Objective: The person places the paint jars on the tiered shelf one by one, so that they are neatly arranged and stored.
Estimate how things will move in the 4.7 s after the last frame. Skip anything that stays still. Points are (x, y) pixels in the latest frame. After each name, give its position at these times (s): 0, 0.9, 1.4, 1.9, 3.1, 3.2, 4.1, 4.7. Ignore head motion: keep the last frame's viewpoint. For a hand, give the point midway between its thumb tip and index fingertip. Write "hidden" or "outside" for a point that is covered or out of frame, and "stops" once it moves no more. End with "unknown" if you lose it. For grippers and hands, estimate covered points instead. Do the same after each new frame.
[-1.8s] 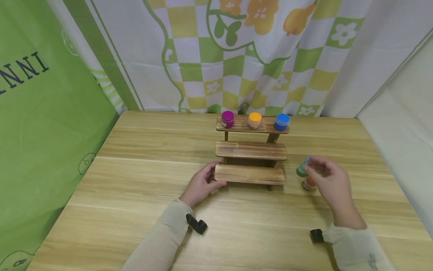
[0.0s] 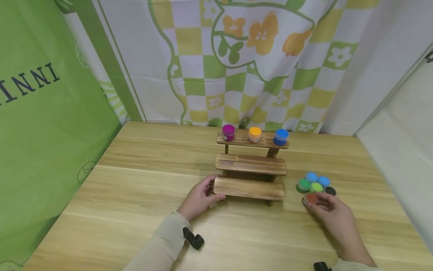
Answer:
brown paint jar: (311, 200) (310, 196) (301, 186) (287, 176) (250, 161) (248, 161) (232, 159) (228, 159)
right hand: (311, 195) (311, 193) (303, 184) (288, 174) (252, 160) (250, 159) (234, 159) (229, 159)

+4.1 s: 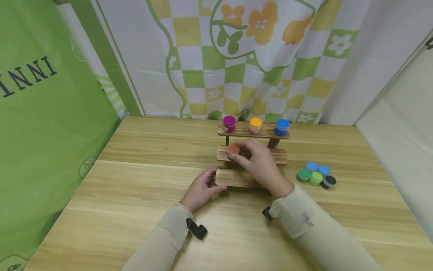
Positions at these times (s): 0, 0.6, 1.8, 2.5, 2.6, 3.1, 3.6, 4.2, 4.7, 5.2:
black paint jar: (328, 182) (328, 182) (328, 182) (328, 182) (328, 182) (328, 182) (328, 182) (330, 181) (330, 181) (335, 172)
right hand: (235, 151) (230, 151) (266, 156) (282, 164) (285, 165) (308, 168) (327, 169) (328, 176) (329, 179) (336, 170)

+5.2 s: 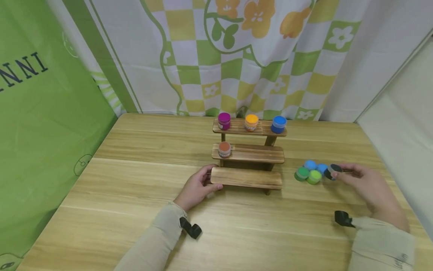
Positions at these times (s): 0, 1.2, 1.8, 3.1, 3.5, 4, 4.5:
black paint jar: (333, 172) (322, 146) (302, 145) (266, 149) (258, 148) (253, 148) (250, 148)
right hand: (335, 169) (324, 143) (305, 143) (271, 147) (262, 146) (256, 147) (255, 147)

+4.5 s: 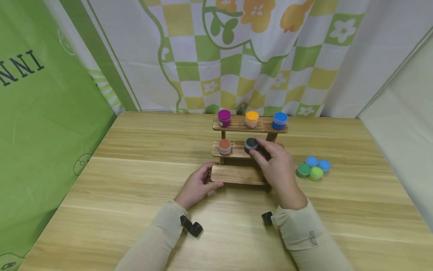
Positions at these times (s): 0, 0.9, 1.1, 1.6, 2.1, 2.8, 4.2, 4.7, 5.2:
right hand: (256, 144) (264, 148) (271, 149) (289, 146) (304, 146) (318, 151) (324, 160) stops

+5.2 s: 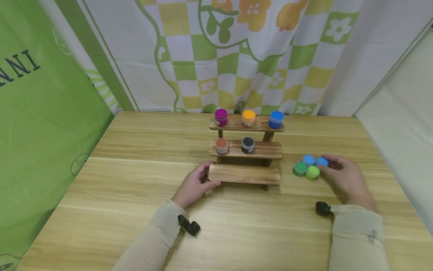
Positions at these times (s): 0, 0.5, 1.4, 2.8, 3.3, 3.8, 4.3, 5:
light blue paint jar: (321, 163) (324, 159) (313, 151) (291, 149) (286, 148) (282, 148) (278, 147) (275, 147)
right hand: (321, 159) (324, 154) (313, 147) (292, 145) (287, 145) (282, 146) (278, 146) (276, 146)

